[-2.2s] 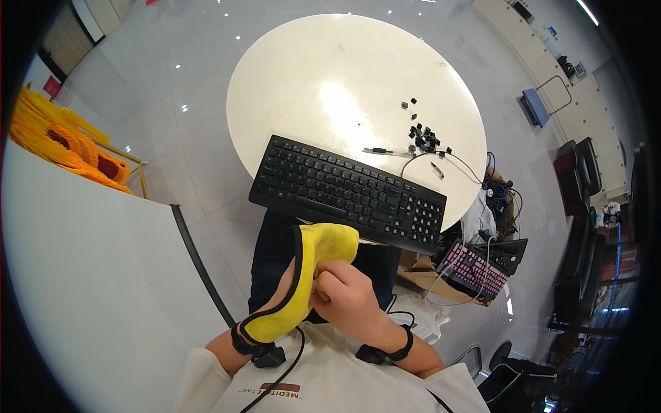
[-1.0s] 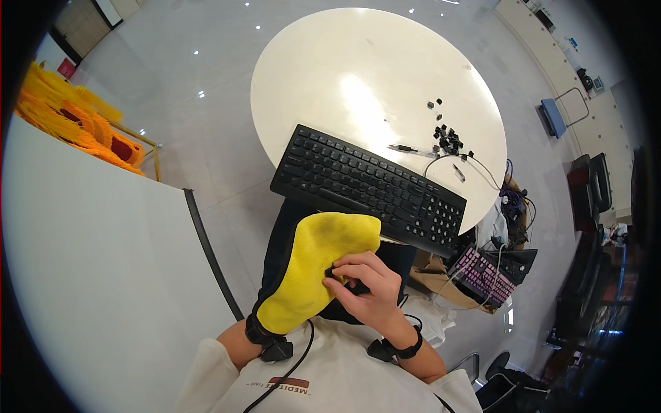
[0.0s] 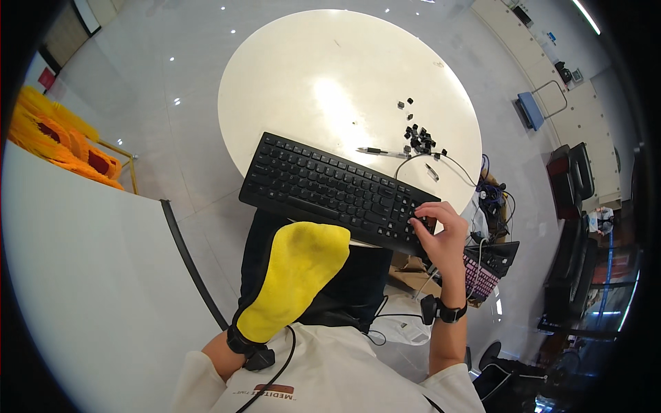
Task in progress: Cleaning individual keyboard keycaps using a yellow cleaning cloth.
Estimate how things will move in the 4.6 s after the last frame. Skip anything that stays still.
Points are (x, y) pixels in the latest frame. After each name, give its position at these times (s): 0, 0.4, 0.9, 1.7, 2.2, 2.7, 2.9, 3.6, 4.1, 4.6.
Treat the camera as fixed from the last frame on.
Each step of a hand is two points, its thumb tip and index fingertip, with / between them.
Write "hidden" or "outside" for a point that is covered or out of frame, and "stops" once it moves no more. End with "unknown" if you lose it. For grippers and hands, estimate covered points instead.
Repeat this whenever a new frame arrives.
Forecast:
yellow cleaning cloth: (294, 277) (290, 276) (292, 275) (293, 276) (289, 281) (290, 284) (287, 282) (294, 284) (306, 279) (311, 280)
black keycap: (401, 104) (401, 104) (401, 104) (401, 104) (401, 104) (401, 104) (401, 106) hidden hidden (329, 291)
left hand: (292, 243)/(318, 227) (295, 245)/(314, 227) (293, 237)/(319, 229) (297, 231)/(323, 229) (297, 242)/(322, 235) (335, 276)/(342, 262) (345, 279)/(338, 280) (344, 288)/(357, 263) (339, 290)/(347, 256) (337, 269)/(348, 247)
right hand: (414, 220)/(419, 213) (408, 215)/(408, 207) (409, 215)/(407, 209) (412, 214)/(409, 211) (420, 201)/(417, 196) (414, 122)/(415, 110) (408, 112)/(407, 102) (401, 226)/(397, 215) (318, 298)/(324, 291) (322, 295)/(325, 289)

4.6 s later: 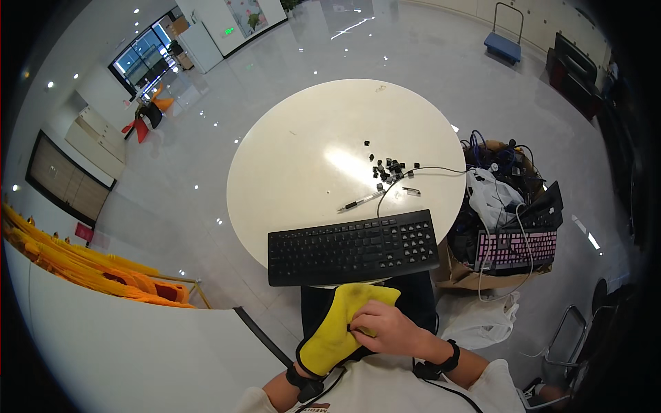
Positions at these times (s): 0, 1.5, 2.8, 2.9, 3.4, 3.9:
black keycap: (350, 328) (338, 334) (336, 322) (334, 328) hidden hidden
left hand: (354, 310)/(364, 288) (343, 317)/(358, 298) (339, 307)/(354, 292) (339, 306)/(355, 291) (338, 302)/(355, 280) (345, 303)/(358, 285)
right hand: (354, 334)/(354, 328) (343, 340)/(349, 337) (341, 326)/(350, 328) (340, 336)/(348, 334) (343, 317)/(344, 310) (345, 337)/(343, 324)

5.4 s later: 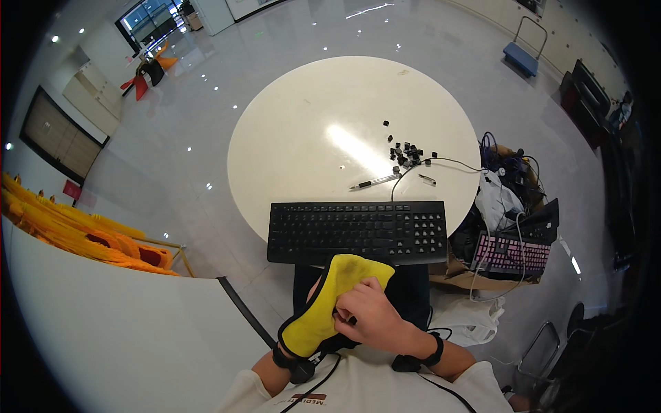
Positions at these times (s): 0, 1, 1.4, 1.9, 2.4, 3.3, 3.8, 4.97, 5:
yellow cleaning cloth: (327, 301) (328, 303) (327, 302) (328, 303) (328, 307) (341, 316) stops
black keycap: (336, 311) (331, 308) (334, 306) (338, 301) (341, 303) (412, 217) (411, 218) hidden hidden
left hand: (345, 290)/(354, 274) (347, 297)/(356, 276) (341, 294)/(355, 275) (332, 280)/(353, 266) (343, 301)/(354, 273) (360, 305)/(370, 287) (363, 306)/(377, 291) (351, 299)/(368, 284) (351, 299)/(369, 284)
right hand: (336, 318)/(344, 316) (334, 317)/(344, 315) (340, 311)/(337, 302) (344, 308)/(342, 302) (354, 311)/(348, 304) (419, 223)/(415, 214) (416, 221)/(414, 217) (426, 225)/(415, 220) (427, 225)/(414, 220)

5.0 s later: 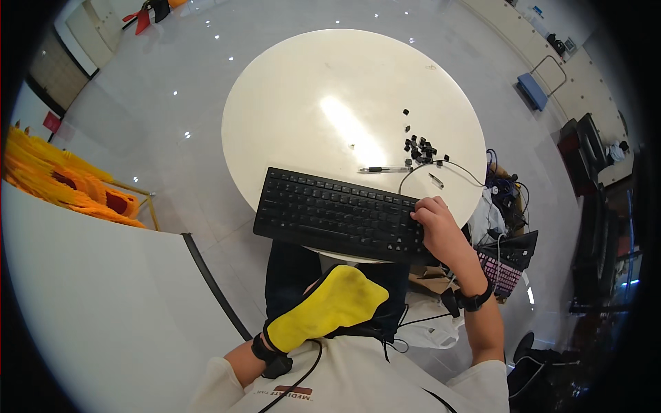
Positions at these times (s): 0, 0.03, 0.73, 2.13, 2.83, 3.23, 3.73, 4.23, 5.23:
yellow cleaning cloth: (328, 307) (329, 307) (316, 316) (310, 322) (308, 325) (310, 324) (317, 313) (348, 315) (343, 301)
black keyboard: (348, 215) (348, 215) (354, 210) (348, 207) (338, 191) stops
left hand: (337, 289)/(357, 275) (338, 289)/(358, 275) (345, 313)/(354, 301) (337, 321)/(348, 299) (333, 324)/(344, 296) (334, 322)/(345, 291) (332, 306)/(353, 285) (374, 317)/(375, 275) (375, 315)/(387, 285)
right hand: (423, 225)/(414, 218) (424, 225)/(414, 218) (404, 265)/(446, 214) (351, 245)/(341, 180) (338, 227)/(329, 160) (333, 221)/(327, 155) (359, 316)/(354, 300) (380, 268)/(382, 267) (377, 250)/(382, 252)

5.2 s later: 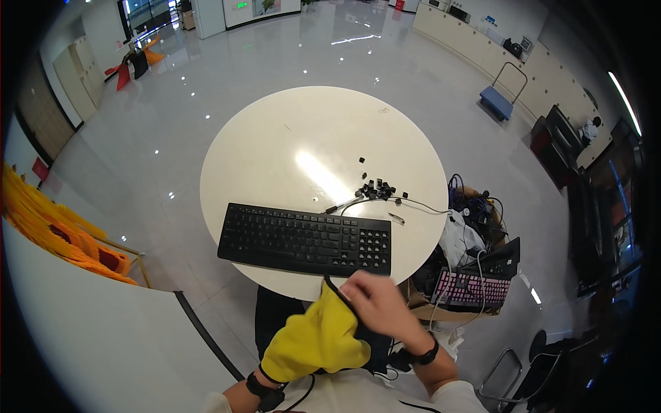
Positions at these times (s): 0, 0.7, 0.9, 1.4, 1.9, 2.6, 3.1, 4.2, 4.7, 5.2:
yellow cleaning cloth: (318, 337) (298, 335) (293, 331) (293, 334) (297, 360) (309, 360) (310, 361) (311, 357) (305, 355) (299, 352)
long black keycap: hidden (383, 180) (384, 178) (350, 332) (316, 363) (323, 366) (329, 366) (326, 366) (323, 367) (309, 379)
left hand: (352, 346)/(358, 318) (322, 335)/(319, 311) (318, 333)/(314, 309) (333, 336)/(325, 308) (329, 358)/(314, 336) (341, 369)/(331, 343) (339, 368)/(329, 341) (333, 371)/(326, 343) unknown
right hand: (341, 288)/(348, 290) (381, 186)/(383, 177) (380, 184)/(385, 175) (348, 338)/(348, 322) (319, 366)/(315, 358) (335, 367)/(327, 369) (335, 369)/(332, 367) (328, 368)/(342, 369) (323, 370)/(339, 369) (312, 384)/(327, 383)

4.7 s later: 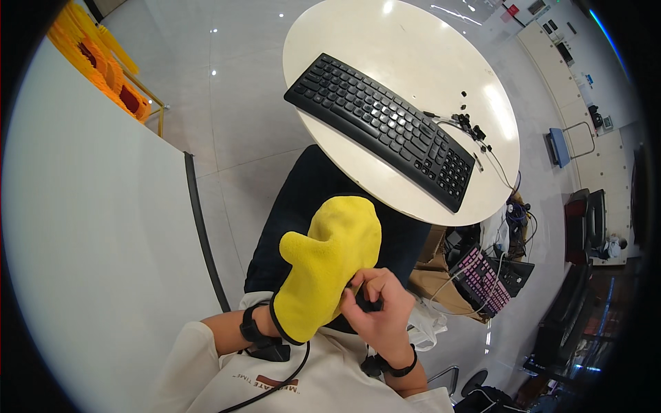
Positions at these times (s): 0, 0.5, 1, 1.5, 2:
long black keycap: (349, 286) (327, 297) (349, 263) (328, 307) hidden
right hand: (345, 291)/(370, 297) (324, 305)/(351, 310) (347, 272)/(371, 284) (332, 312)/(354, 310) (337, 303)/(352, 286)

